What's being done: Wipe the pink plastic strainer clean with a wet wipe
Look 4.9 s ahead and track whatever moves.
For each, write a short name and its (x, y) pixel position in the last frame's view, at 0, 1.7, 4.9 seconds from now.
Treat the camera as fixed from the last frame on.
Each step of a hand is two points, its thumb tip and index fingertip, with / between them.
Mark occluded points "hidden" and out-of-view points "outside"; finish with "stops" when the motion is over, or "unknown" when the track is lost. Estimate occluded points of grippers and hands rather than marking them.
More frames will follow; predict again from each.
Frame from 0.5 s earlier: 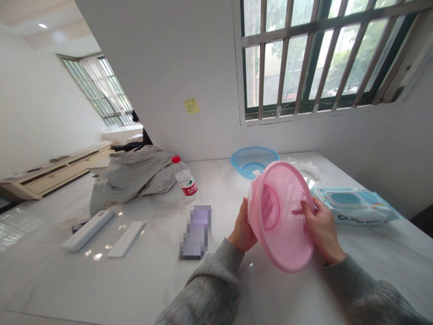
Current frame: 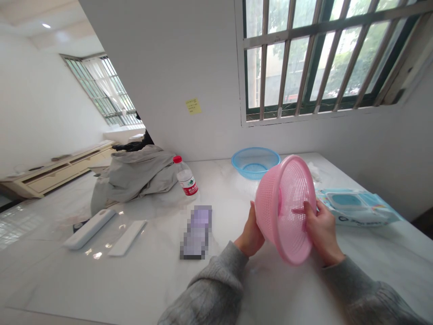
pink plastic strainer: (286, 209) hidden (291, 227)

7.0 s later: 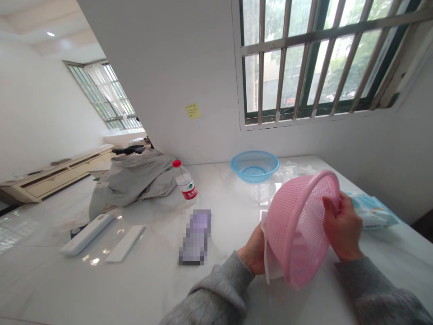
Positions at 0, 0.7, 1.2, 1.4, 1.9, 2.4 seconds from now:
pink plastic strainer: (302, 227) (299, 220) (300, 222) (300, 221) (296, 225) (293, 225)
white wet wipe: (269, 253) (269, 240) (272, 234) (273, 236) (263, 230) (261, 234)
left hand: (278, 212)/(300, 228) (263, 209)/(280, 199) (257, 206)/(282, 199) (265, 206)/(286, 202) (258, 209)/(286, 209) (255, 210)/(280, 206)
right hand: (325, 197)/(333, 190) (319, 199)/(326, 196) (319, 200)/(325, 197) (318, 200)/(323, 197) (312, 202)/(316, 199) (312, 202)/(318, 199)

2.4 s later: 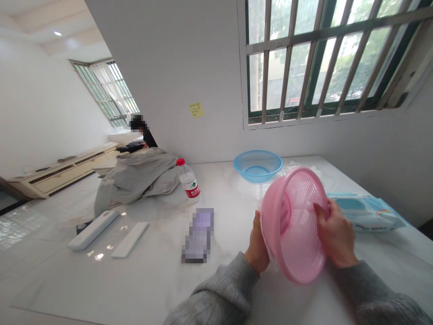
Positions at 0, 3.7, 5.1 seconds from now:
pink plastic strainer: (296, 225) (299, 228) (295, 179)
right hand: (316, 203)/(322, 200) (326, 199)/(331, 200) (306, 207)/(310, 194)

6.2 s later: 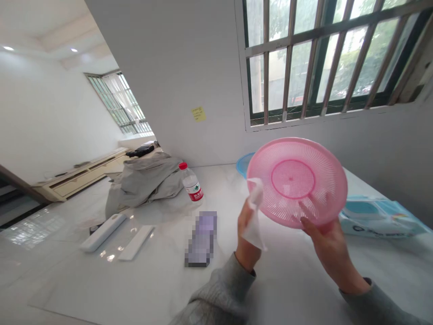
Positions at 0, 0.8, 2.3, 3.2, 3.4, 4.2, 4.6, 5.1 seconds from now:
pink plastic strainer: (297, 182) (273, 206) (294, 200) (279, 195) (282, 195) (278, 196) (277, 196) (273, 197)
white wet wipe: hidden (293, 222) (253, 203) (281, 223) (280, 222) (281, 221) (282, 218) (282, 218)
right hand: (300, 217)/(316, 195) (304, 225)/(291, 212) (331, 213)/(315, 197) (299, 222)/(303, 203) (301, 222)/(306, 201) (300, 215)/(299, 203) (298, 217)/(296, 205) (294, 222)/(291, 211)

